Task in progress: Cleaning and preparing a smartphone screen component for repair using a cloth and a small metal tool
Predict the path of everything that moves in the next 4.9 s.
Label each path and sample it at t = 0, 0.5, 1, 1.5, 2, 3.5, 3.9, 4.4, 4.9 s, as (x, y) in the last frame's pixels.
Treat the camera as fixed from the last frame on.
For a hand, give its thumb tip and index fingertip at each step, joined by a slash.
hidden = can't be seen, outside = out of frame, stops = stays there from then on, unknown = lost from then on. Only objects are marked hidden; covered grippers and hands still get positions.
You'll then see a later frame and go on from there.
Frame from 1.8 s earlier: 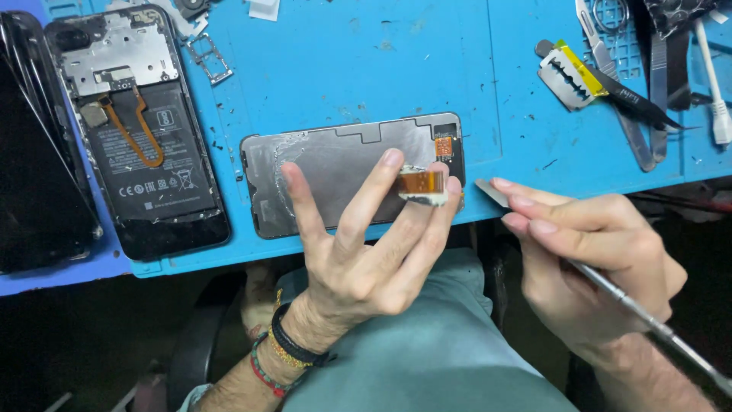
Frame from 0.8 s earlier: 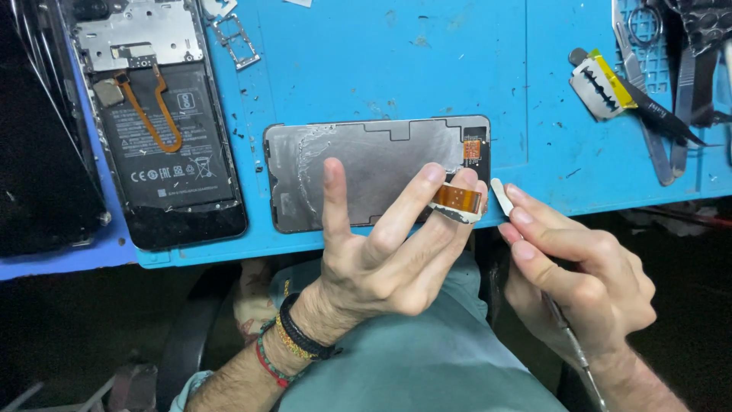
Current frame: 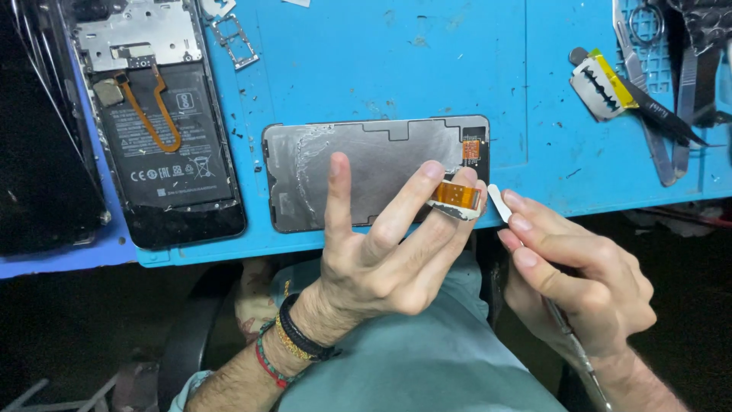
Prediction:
metal spatula pry tool: (551, 307) (555, 307) (560, 306) (561, 304) (559, 305) (562, 299) (564, 301) (568, 303) (629, 228)
left hand: (473, 195)/(481, 190) (473, 196)/(482, 194) (471, 196)/(480, 194) (469, 202)/(480, 196) (471, 195)/(481, 196) (470, 197)/(478, 198) (469, 194)/(475, 201) (471, 200)/(474, 204) (465, 204)/(463, 212)
right hand: (507, 221)/(520, 252) (503, 219)/(519, 255) (502, 214)/(521, 255) (503, 214)/(522, 255) (505, 213)/(521, 253) (502, 207)/(510, 254) (500, 207)/(514, 251) (503, 208)/(517, 248) (595, 183)/(580, 160)

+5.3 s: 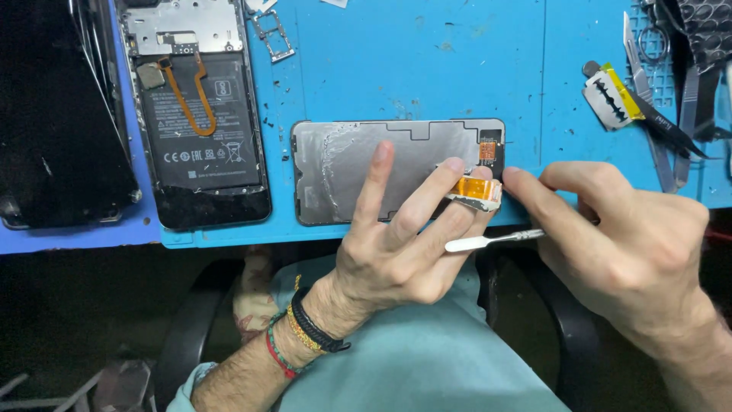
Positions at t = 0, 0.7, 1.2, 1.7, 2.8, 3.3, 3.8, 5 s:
metal spatula pry tool: (560, 231) (567, 218) (606, 239) (669, 257) (668, 206) (687, 229) (596, 202) (568, 176)
left hand: (481, 217)/(492, 198) (479, 219)/(485, 211) (484, 199)/(485, 206) (486, 198)/(479, 212) (486, 187)/(493, 193) (489, 184)/(487, 201) (493, 192)/(486, 204) (489, 203)/(492, 202)
right hand: (559, 191)/(514, 173) (521, 198)/(532, 177) (563, 234)/(561, 224) (627, 259)/(630, 257) (588, 179)/(620, 191) (632, 187)/(638, 178) (541, 184)/(522, 161) (544, 185)/(521, 177)

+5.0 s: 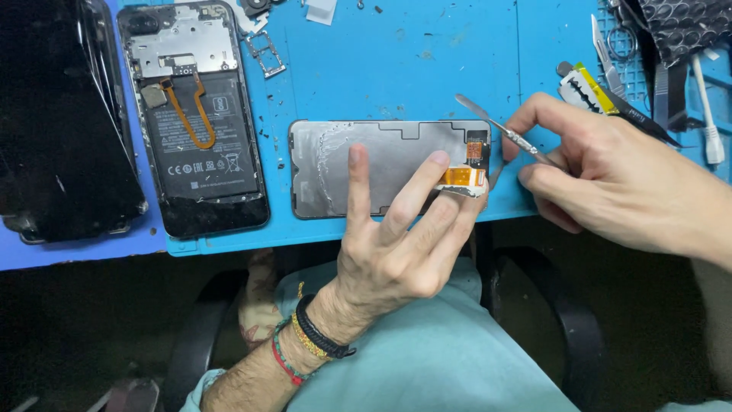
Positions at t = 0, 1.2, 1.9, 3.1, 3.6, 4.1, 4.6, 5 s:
smartphone screen with orange flex cable: (390, 169) (388, 169) (391, 171) (436, 144) (431, 132) (434, 144) (407, 132) (430, 163)
metal spatula pry tool: (551, 165) (576, 179) (554, 171) (639, 74) (612, 68) (693, 72) (668, 49) outside
small black adhesive strip: (496, 177) (502, 189) (499, 187) (548, 103) (533, 85) (604, 77) (585, 68) (570, 62)
left hand: (475, 192)/(478, 191) (474, 196)/(482, 187) (466, 201)/(485, 187) (563, 104)/(560, 80) (548, 61)/(541, 71) (540, 52)/(523, 87) (527, 66)/(511, 90) (569, 166)/(544, 162)
right hand: (529, 175)/(508, 168) (521, 207)/(538, 179) (517, 187)/(528, 177) (589, 108)/(589, 97) (552, 91)/(553, 89) (615, 83)/(619, 77) (601, 55)/(633, 16) outside/(714, 40)

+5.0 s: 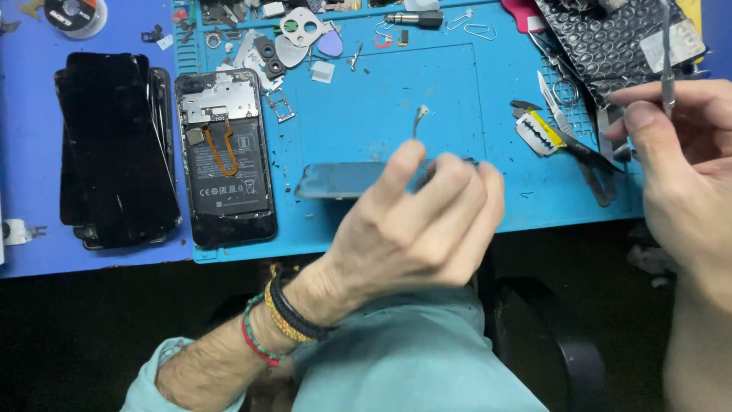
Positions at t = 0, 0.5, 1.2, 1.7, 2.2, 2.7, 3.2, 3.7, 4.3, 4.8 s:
smartphone screen with orange flex cable: (389, 181) (379, 204) (377, 194) (373, 185) (403, 198) (406, 195) (395, 192) (391, 190) (385, 187) (385, 188)
metal spatula pry tool: (668, 86) (646, 186) (577, 160) (585, 181) (546, 172) (562, 191) (592, 205) (545, 186) (529, 174) (525, 168)
left hand: (482, 180)/(476, 180) (451, 239)/(450, 240) (403, 225)/(376, 167) (382, 222)/(372, 198) (410, 235)/(398, 212) (422, 219)/(415, 212) (411, 211)/(411, 197) (405, 207)/(406, 193) (395, 194)/(400, 192) (397, 196)/(402, 190)
right hand: (638, 97)/(624, 90) (674, 142)/(628, 131) (550, 153)/(555, 143) (553, 170)/(558, 173) (540, 163)/(528, 168) (538, 191)/(518, 197) (555, 201)/(529, 201) (551, 180)/(523, 192) (509, 178)/(497, 183) (484, 177)/(477, 176)

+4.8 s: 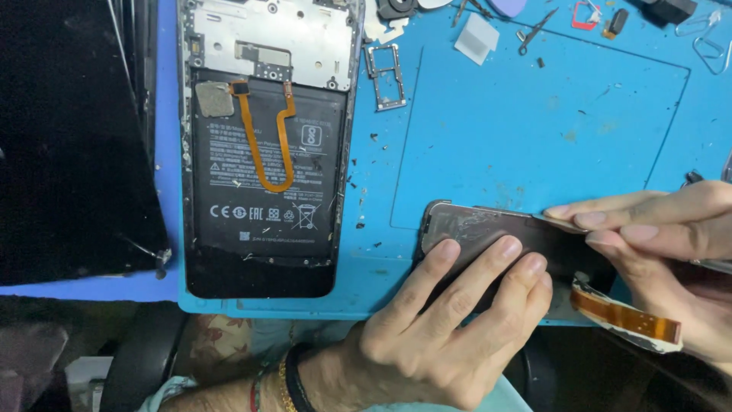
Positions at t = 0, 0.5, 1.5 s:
metal spatula pry tool: (652, 246) (647, 238) (693, 215)
right hand: (591, 236)/(568, 220) (591, 216)/(578, 208) (607, 205)/(595, 207)

